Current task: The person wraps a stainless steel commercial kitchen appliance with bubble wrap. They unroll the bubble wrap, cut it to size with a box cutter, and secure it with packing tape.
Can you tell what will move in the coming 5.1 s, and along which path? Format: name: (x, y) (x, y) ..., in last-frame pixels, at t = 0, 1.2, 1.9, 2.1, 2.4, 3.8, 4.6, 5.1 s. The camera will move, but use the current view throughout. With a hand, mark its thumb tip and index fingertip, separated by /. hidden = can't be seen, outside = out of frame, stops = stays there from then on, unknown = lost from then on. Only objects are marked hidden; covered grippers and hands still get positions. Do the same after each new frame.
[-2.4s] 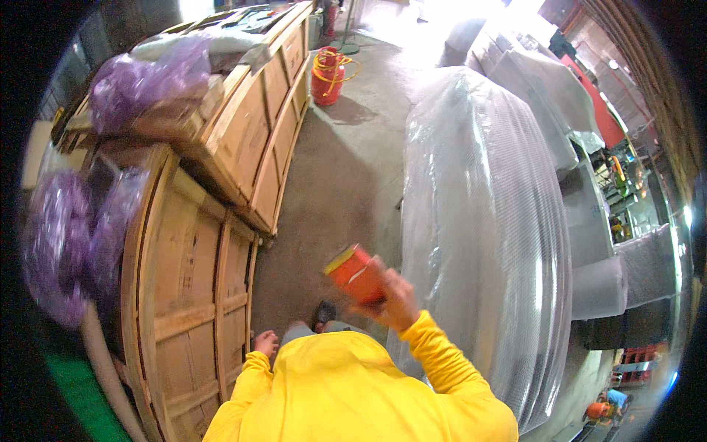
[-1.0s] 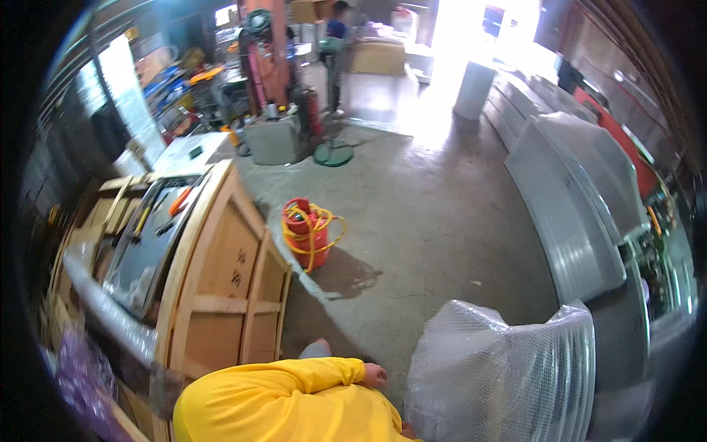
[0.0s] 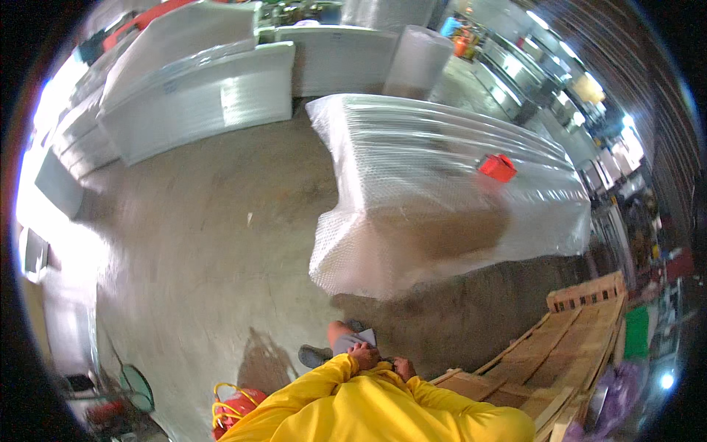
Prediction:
small knife: hidden (390, 316) (403, 345) (403, 352) (440, 321) (378, 239) (376, 255) (374, 291)
large bubble wrap sheet: (442, 188) (442, 188) (442, 188) (442, 188) (442, 188) (434, 195) (426, 221) (409, 257)
left hand: (376, 361)/(377, 356) (395, 323)/(397, 326) (401, 345)/(394, 340) (396, 351)/(393, 345) (321, 269)/(301, 265) (316, 304)/(317, 306) stops
right hand: (387, 369)/(389, 367) (399, 330)/(383, 338) (411, 358)/(408, 356) (411, 364)/(407, 362) (436, 333)/(431, 331) (380, 253)/(386, 253) (374, 265)/(381, 268) (373, 302)/(380, 299)

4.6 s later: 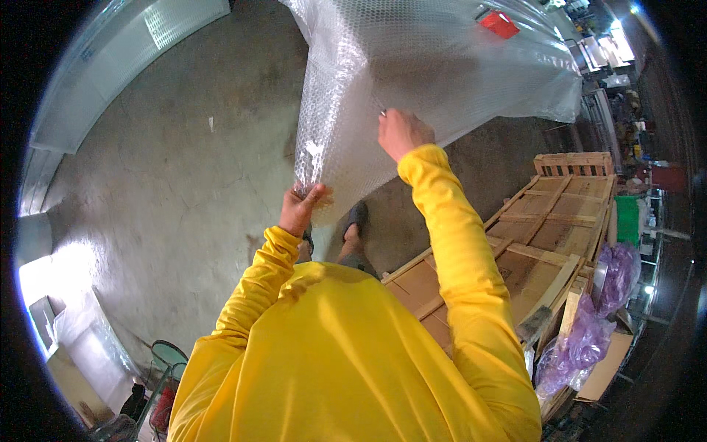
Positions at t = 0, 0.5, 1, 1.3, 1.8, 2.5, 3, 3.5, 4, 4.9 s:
small knife: (381, 109) (380, 152) (409, 135) (368, 85) (384, 174) (402, 202) (412, 219) (433, 175) (387, 197) hidden
large bubble wrap sheet: (420, 72) (407, 112) (418, 71) (418, 56) (421, 66) (413, 73) (422, 68) (407, 82) (439, 83) (471, 74)
left hand: (322, 187)/(325, 188) (317, 187)/(320, 190) (306, 182)/(308, 187) (306, 183)/(307, 187) (311, 186)/(313, 189) (280, 177)/(282, 176) (366, 203)/(357, 193) (325, 185)/(319, 176) (355, 224)/(344, 215) (340, 247)/(326, 241)
right hand: (382, 120)/(388, 123) (382, 165)/(388, 160) (405, 156)/(409, 149) (369, 98)/(377, 100) (389, 199)/(392, 176) (402, 267)/(407, 265) (402, 224)/(405, 229) (426, 180)/(428, 192) (381, 207)/(387, 193) (361, 125)/(366, 124)

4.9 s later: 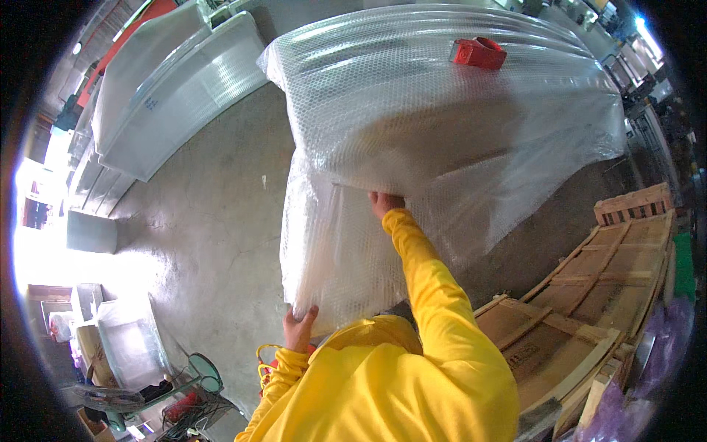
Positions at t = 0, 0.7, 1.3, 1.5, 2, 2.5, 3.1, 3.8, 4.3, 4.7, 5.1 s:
small knife: hidden hidden hidden hidden (445, 356) (458, 313) (551, 257) (615, 201) (613, 144) (626, 138) (639, 145)
large bubble wrap sheet: (431, 133) (396, 123) (407, 161) (409, 166) (413, 140) (461, 119) (436, 103) (436, 103) (566, 85) (577, 83) (589, 74)
left hand: (317, 310)/(310, 303) (335, 318)/(329, 316) (328, 313)/(320, 315) (330, 309)/(321, 310) (283, 284)/(278, 281) (393, 288)/(374, 283) (451, 218)/(446, 224) (588, 174)/(588, 174) (602, 170)/(596, 167) (625, 120)/(622, 114) (617, 122)/(614, 121)
right hand: (365, 196)/(373, 194) (343, 192)/(348, 186) (376, 259)/(380, 259) (395, 295)/(399, 294) (445, 362)/(452, 362) (456, 318)/(458, 326) (537, 272)/(538, 278) (614, 194)/(610, 200) (609, 138)/(610, 143) (619, 132)/(621, 137) (631, 137)/(631, 141)

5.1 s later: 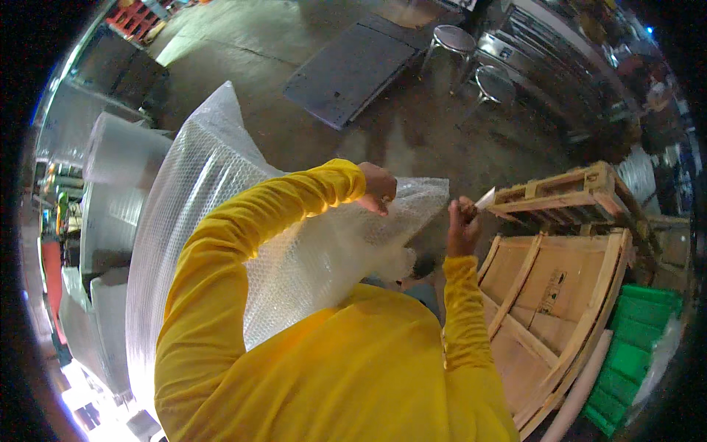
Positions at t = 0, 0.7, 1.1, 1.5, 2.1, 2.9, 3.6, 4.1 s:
small knife: (479, 204) (340, 229) (430, 294) (361, 231) (387, 219) (412, 206) (447, 185) (441, 182)
large bubble wrap sheet: (237, 238) (254, 249) (260, 250) (260, 244) (205, 241) (266, 285) (270, 289) (285, 288)
left hand: (384, 216)/(384, 202) (389, 212)/(386, 201) (395, 196)/(387, 188) (392, 190)/(385, 182) (384, 149)/(373, 147) (365, 293)/(370, 288) (398, 279)/(406, 275) (381, 310)/(379, 297)
right hand: (446, 208)/(452, 210) (348, 243)/(357, 243) (428, 297)/(431, 294) (366, 250)/(374, 244) (429, 280)/(433, 271) (405, 226)/(413, 210) (446, 201)/(454, 194) (433, 208)/(447, 202)

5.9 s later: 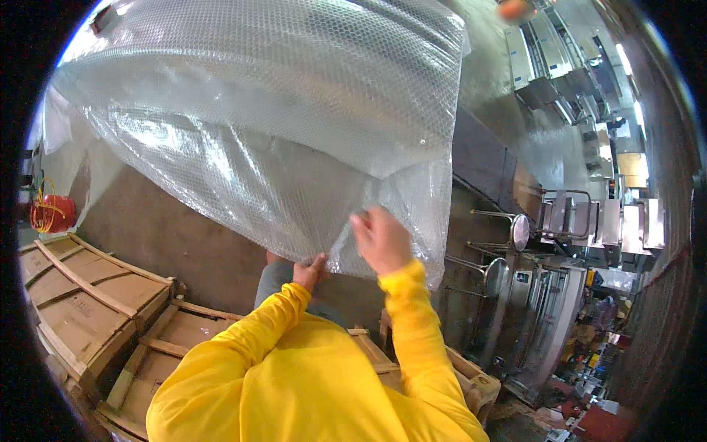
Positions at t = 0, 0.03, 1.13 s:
small knife: (363, 215) (351, 203) hidden
left hand: (324, 257)/(324, 264) (324, 256)/(324, 263) (335, 273)/(336, 280)
right hand: (358, 224)/(371, 223) (352, 210)/(364, 209) (379, 188)/(386, 192)

